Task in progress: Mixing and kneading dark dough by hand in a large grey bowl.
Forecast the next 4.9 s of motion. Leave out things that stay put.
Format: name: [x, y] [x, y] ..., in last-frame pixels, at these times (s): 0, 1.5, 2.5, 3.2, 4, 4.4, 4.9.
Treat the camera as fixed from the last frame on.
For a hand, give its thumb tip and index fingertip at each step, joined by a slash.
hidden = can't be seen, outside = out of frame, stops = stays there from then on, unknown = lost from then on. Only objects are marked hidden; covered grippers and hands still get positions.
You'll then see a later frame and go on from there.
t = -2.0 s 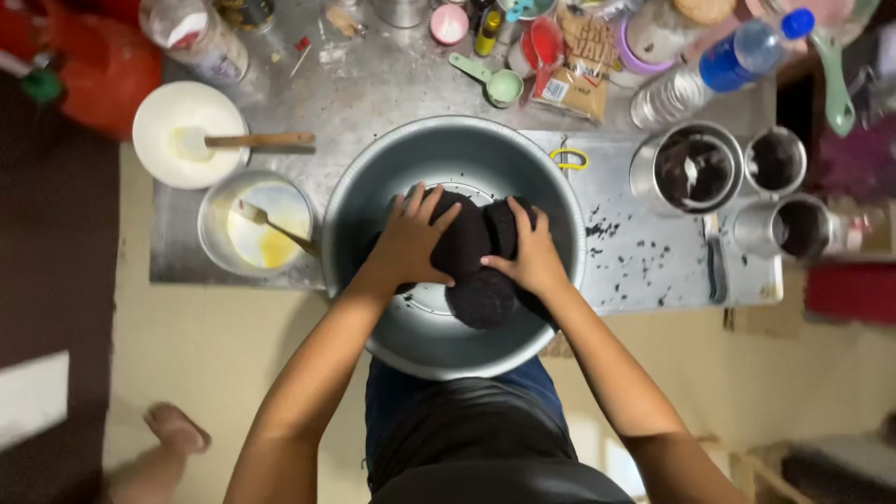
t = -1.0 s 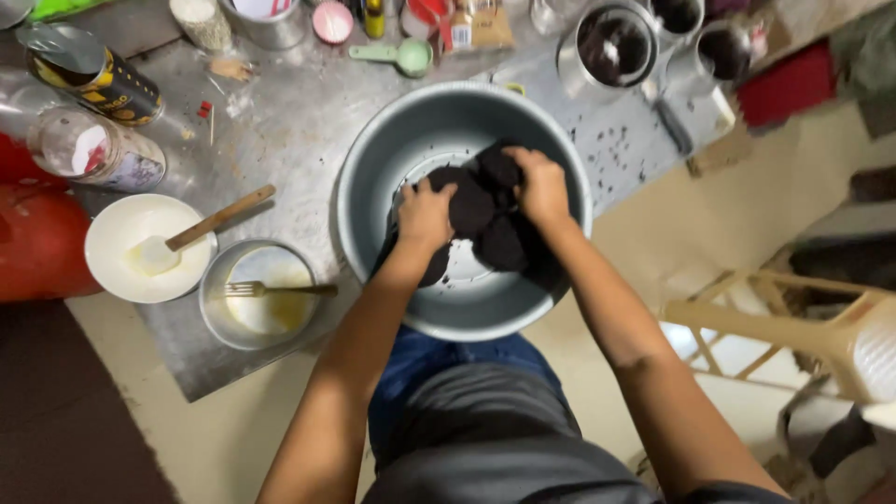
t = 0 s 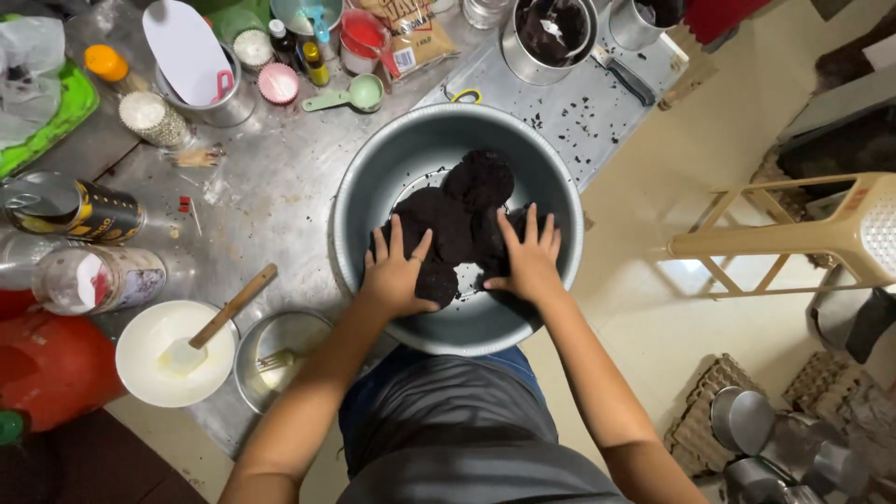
dark chocolate dough: [455, 227] [446, 232] [446, 232] [428, 216] [435, 236] [426, 220] [429, 215]
left hand: [434, 310]/[429, 228] [441, 287]/[430, 240] [423, 240]/[418, 199] [421, 287]/[405, 224] [418, 211]/[417, 202] [410, 219]/[417, 201] [377, 255]/[391, 224]
right hand: [490, 289]/[499, 212] [489, 240]/[474, 216] [481, 238]/[474, 218] [448, 257]/[449, 188] [447, 184]/[431, 173] [446, 195]/[439, 157] [480, 204]/[481, 185]

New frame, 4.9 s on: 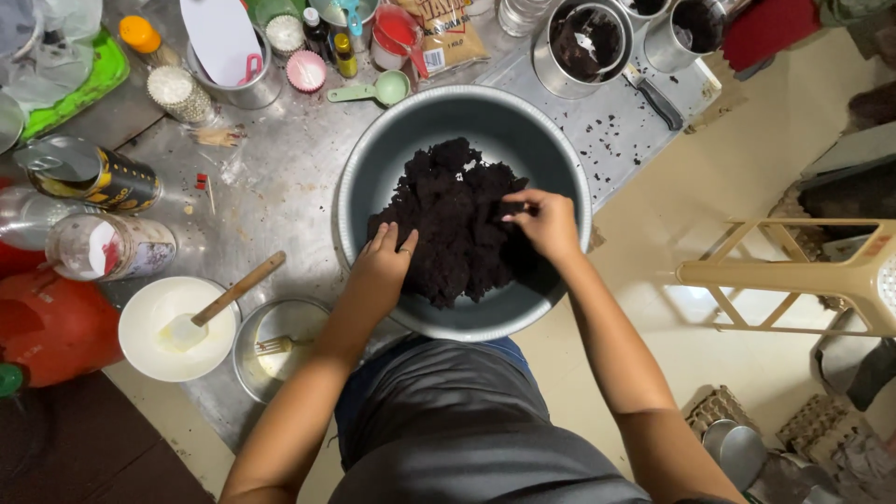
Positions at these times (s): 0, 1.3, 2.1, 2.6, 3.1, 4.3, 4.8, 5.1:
dark chocolate dough: [452, 224] [452, 222] [457, 201] [458, 211] [463, 186] [459, 223] [457, 216] [453, 212]
left hand: [394, 259]/[413, 229] [413, 221]/[408, 214] [436, 231]/[438, 198] [434, 240]/[437, 201] [424, 262]/[437, 189] [437, 258]/[440, 201] [475, 250]/[442, 205] [456, 231]/[439, 182]
right hand: [507, 218]/[510, 199] [474, 156]/[472, 156] [474, 210]/[453, 176] [486, 254]/[471, 211] [458, 247]/[438, 213] [507, 236]/[481, 193] [466, 199]/[443, 152] [463, 200]/[444, 163]

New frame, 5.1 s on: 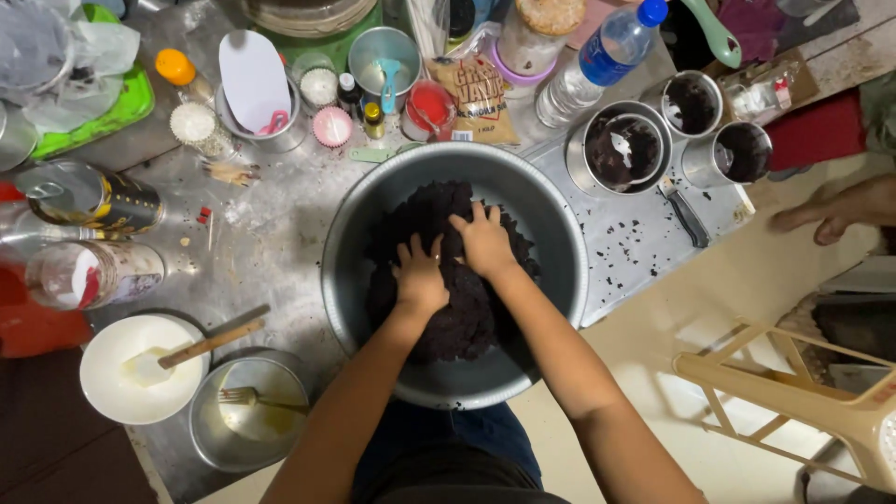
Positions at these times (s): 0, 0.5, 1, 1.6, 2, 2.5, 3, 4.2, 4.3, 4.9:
dark chocolate dough: [448, 269] [450, 285] [454, 283] [443, 262] [436, 264] [442, 268] [449, 260] [448, 252] stops
left hand: [448, 288]/[441, 235] [445, 282]/[432, 276] [437, 319]/[456, 245] [417, 249]/[426, 244] [426, 358]/[434, 290] [421, 325]/[420, 277] [449, 295]/[448, 240] [415, 287]/[423, 251] [423, 256]/[426, 242] [398, 320]/[424, 275]
right hand: [461, 259]/[448, 218] [472, 263]/[479, 246] [506, 306]/[483, 280] [485, 250]/[464, 221] [397, 223]/[415, 165] [436, 297]/[415, 241] [443, 283]/[453, 231] [495, 270]/[483, 227] [492, 251]/[483, 228] [467, 344]/[462, 272]

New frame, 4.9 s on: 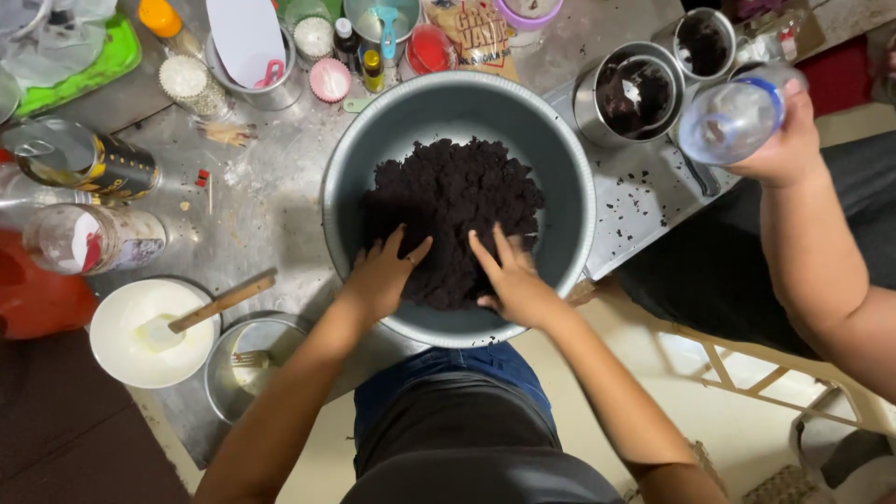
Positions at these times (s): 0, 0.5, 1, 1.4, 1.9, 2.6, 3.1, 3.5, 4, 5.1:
left hand: [405, 286]/[430, 239] [406, 252]/[409, 216] [408, 252]/[417, 234] [406, 254]/[417, 230] [407, 251]/[417, 229] [406, 250]/[417, 228] [409, 251]/[417, 228] [407, 252]/[417, 228] [405, 252]/[412, 225] [448, 295]/[459, 210]
right hand: [477, 307]/[469, 235] [481, 256]/[473, 226] [474, 268]/[467, 234] [468, 278]/[466, 233] [467, 283]/[467, 231] [467, 294]/[468, 231] [465, 295]/[469, 231] [465, 295]/[469, 233] [467, 267]/[483, 236] [476, 274]/[459, 228]

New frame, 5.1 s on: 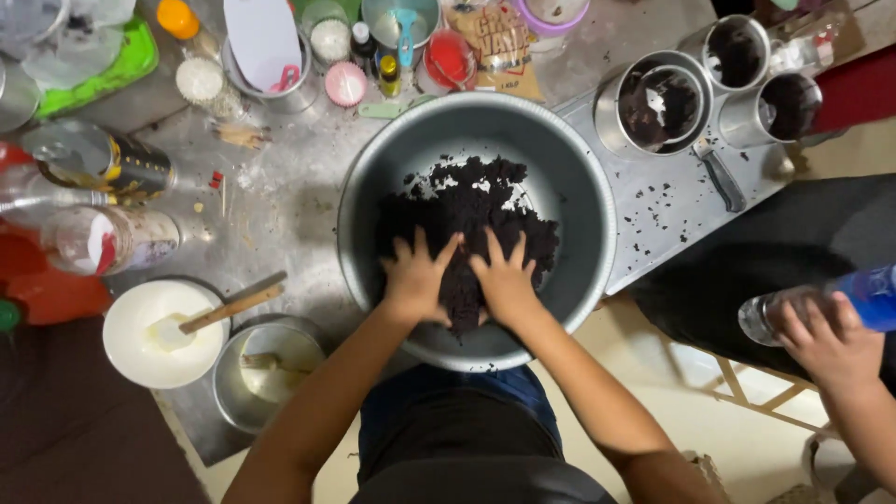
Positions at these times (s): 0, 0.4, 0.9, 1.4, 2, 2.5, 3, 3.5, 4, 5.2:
dark chocolate dough: [463, 245] [469, 237] [457, 227] [453, 211] [453, 233] [450, 236] [462, 231] [462, 237] [465, 231] [471, 245]
left hand: [449, 320]/[463, 235] [448, 232]/[457, 220] [434, 320]/[434, 278] [447, 222]/[443, 222] [428, 284]/[437, 252] [430, 312]/[431, 285] [458, 218]/[448, 162] [453, 258]/[455, 235] [457, 273]/[456, 238] [463, 320]/[463, 275]
right hand: [478, 299]/[462, 253] [494, 225]/[489, 225] [492, 319]/[469, 240] [490, 215]/[483, 206] [465, 239]/[411, 197] [447, 251]/[459, 235] [480, 220]/[456, 171] [475, 270]/[466, 216] [486, 282]/[456, 220] [478, 314]/[460, 263]

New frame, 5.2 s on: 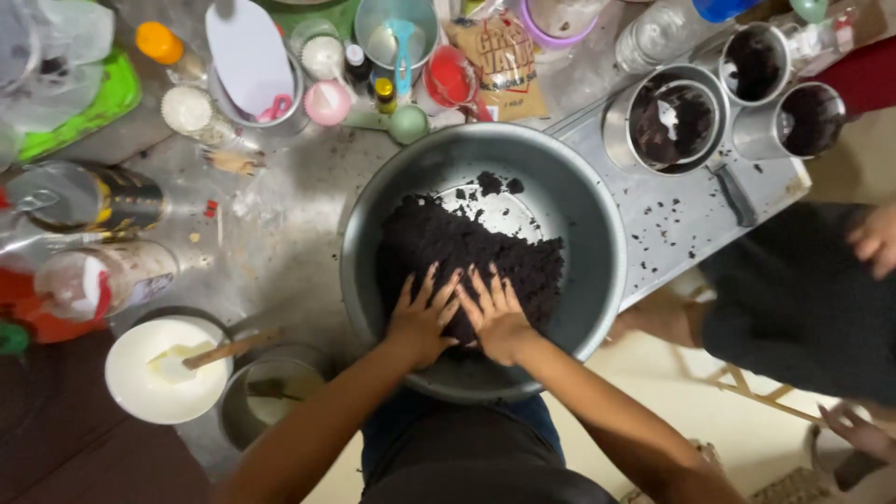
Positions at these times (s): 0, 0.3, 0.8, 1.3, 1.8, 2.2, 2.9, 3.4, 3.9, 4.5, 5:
dark chocolate dough: [469, 266] [465, 285] [456, 302] [449, 286] [442, 269] [445, 277] [436, 308] [422, 310] [441, 305] [449, 295] [435, 302]
left hand: [461, 344]/[461, 296] [441, 312]/[449, 274] [429, 258]/[413, 245] [442, 286]/[440, 264] [447, 325]/[432, 255] [412, 219]/[407, 197] [445, 361]/[429, 312] [406, 320]/[401, 288] [419, 303]/[396, 258] [436, 292]/[396, 283] [430, 285]/[402, 260]
right hand: [476, 337]/[457, 285] [500, 325]/[493, 287] [501, 272]/[515, 270] [453, 308]/[460, 274] [434, 336]/[446, 284] [469, 203]/[478, 193] [440, 369]/[421, 326] [452, 315]/[440, 296] [481, 293]/[503, 252] [464, 306]/[480, 295] [469, 293]/[479, 273]

